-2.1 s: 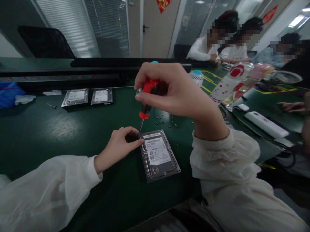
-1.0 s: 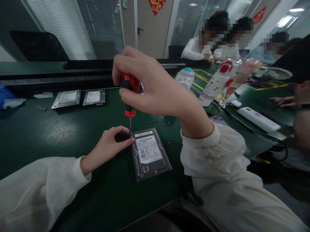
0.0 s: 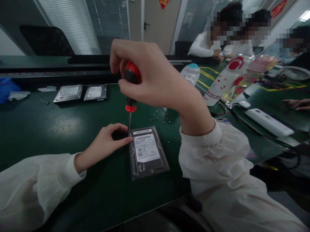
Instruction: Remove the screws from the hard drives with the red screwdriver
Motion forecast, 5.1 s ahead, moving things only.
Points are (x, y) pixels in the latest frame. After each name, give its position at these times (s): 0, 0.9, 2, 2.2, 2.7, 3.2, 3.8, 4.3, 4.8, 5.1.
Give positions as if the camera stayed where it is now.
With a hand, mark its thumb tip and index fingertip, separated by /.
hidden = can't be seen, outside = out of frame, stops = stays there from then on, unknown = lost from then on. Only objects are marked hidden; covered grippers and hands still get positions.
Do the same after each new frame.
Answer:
right hand: (122, 82)/(119, 77) (125, 84)/(121, 81) (128, 90)/(117, 76) (122, 83)/(120, 79) (125, 85)/(121, 77) (128, 86)/(119, 78) (123, 86)/(123, 79) (128, 89)/(120, 76) (118, 86)/(119, 78) (120, 86)/(116, 77)

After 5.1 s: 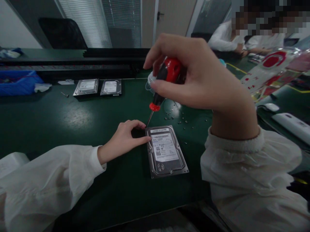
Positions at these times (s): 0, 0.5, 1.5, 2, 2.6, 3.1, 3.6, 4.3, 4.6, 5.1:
red and black screwdriver: (159, 97) (159, 95) (157, 96) (158, 97) (153, 94) (155, 95) (156, 94) (160, 94) stops
right hand: (155, 84)/(147, 74) (153, 85)/(154, 77) (157, 86)/(149, 76) (150, 79)/(148, 77) (135, 67)/(143, 69) (145, 69)/(152, 70) (142, 70)/(150, 71) (157, 73)/(160, 76) (155, 78)/(155, 72) (160, 85)/(152, 63)

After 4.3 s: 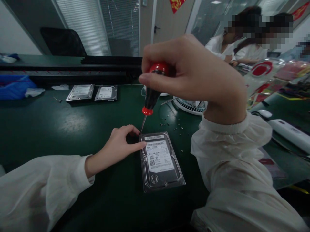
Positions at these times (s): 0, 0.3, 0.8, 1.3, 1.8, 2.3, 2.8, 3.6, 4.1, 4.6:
red and black screwdriver: (151, 100) (151, 101) (152, 101) (154, 102) (151, 100) (158, 109) (153, 103) (154, 104) (157, 105) (157, 108)
right hand: (146, 79)/(151, 82) (145, 84)/(146, 78) (150, 91)/(143, 69) (149, 88)/(151, 80) (139, 83)/(147, 69) (166, 100)/(159, 67) (154, 85)/(148, 67) (162, 85)/(160, 79) (158, 86)/(162, 81) (158, 88)/(156, 66)

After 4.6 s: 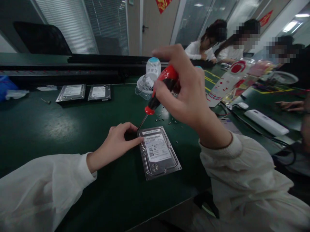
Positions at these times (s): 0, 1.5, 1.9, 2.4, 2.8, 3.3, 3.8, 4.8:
red and black screwdriver: (155, 102) (150, 100) (152, 99) (154, 101) (154, 101) (155, 100) (155, 101) (181, 83)
right hand: (155, 83)/(152, 64) (159, 87)/(152, 57) (160, 87)/(155, 53) (161, 89)/(155, 55) (160, 87)/(154, 52) (160, 83)/(157, 49) (154, 84)/(158, 49) (188, 67)/(203, 48)

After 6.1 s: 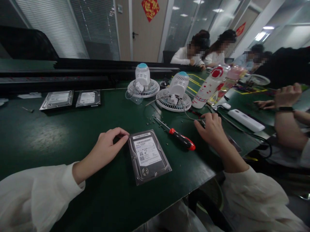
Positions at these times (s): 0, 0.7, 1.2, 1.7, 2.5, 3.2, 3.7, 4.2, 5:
small metal screw: hidden hidden hidden hidden hidden (144, 130) (134, 154) (133, 155) (133, 156)
left hand: (128, 136)/(129, 137) (129, 136)/(129, 138) (129, 135)/(129, 137) (128, 134)/(129, 136) (126, 133)/(128, 135) (121, 139)/(126, 138) (126, 157)/(129, 159) (130, 155)/(132, 160) (130, 156)/(132, 161)
right hand: (195, 120)/(200, 117) (191, 123)/(194, 118) (172, 128)/(173, 125) (155, 125)/(155, 121) unknown

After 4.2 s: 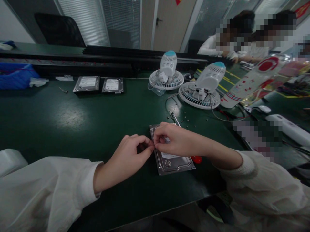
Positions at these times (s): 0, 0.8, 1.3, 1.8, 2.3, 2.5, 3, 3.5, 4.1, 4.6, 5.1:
small metal screw: (155, 146) (155, 148) (151, 153) (147, 159) (148, 160) (148, 161) (149, 160) (154, 151) (153, 147) stops
left hand: (152, 146)/(153, 151) (153, 147)/(154, 152) (147, 155)/(151, 152) (143, 162)/(146, 160) (146, 160)/(147, 161) (146, 162)/(148, 161) (147, 160)/(147, 162) (158, 151)/(152, 154) (158, 148)/(156, 149) (152, 149)/(157, 150) (148, 148)/(155, 152)
right hand: (158, 146)/(158, 148) (158, 147)/(157, 148) (157, 146)/(158, 148) (158, 146)/(160, 148) (158, 145)/(161, 147) (158, 145)/(160, 147) (158, 145)/(160, 147) (156, 154)/(157, 150) (156, 149)/(156, 148) (159, 145)/(157, 146) (155, 146)/(157, 147)

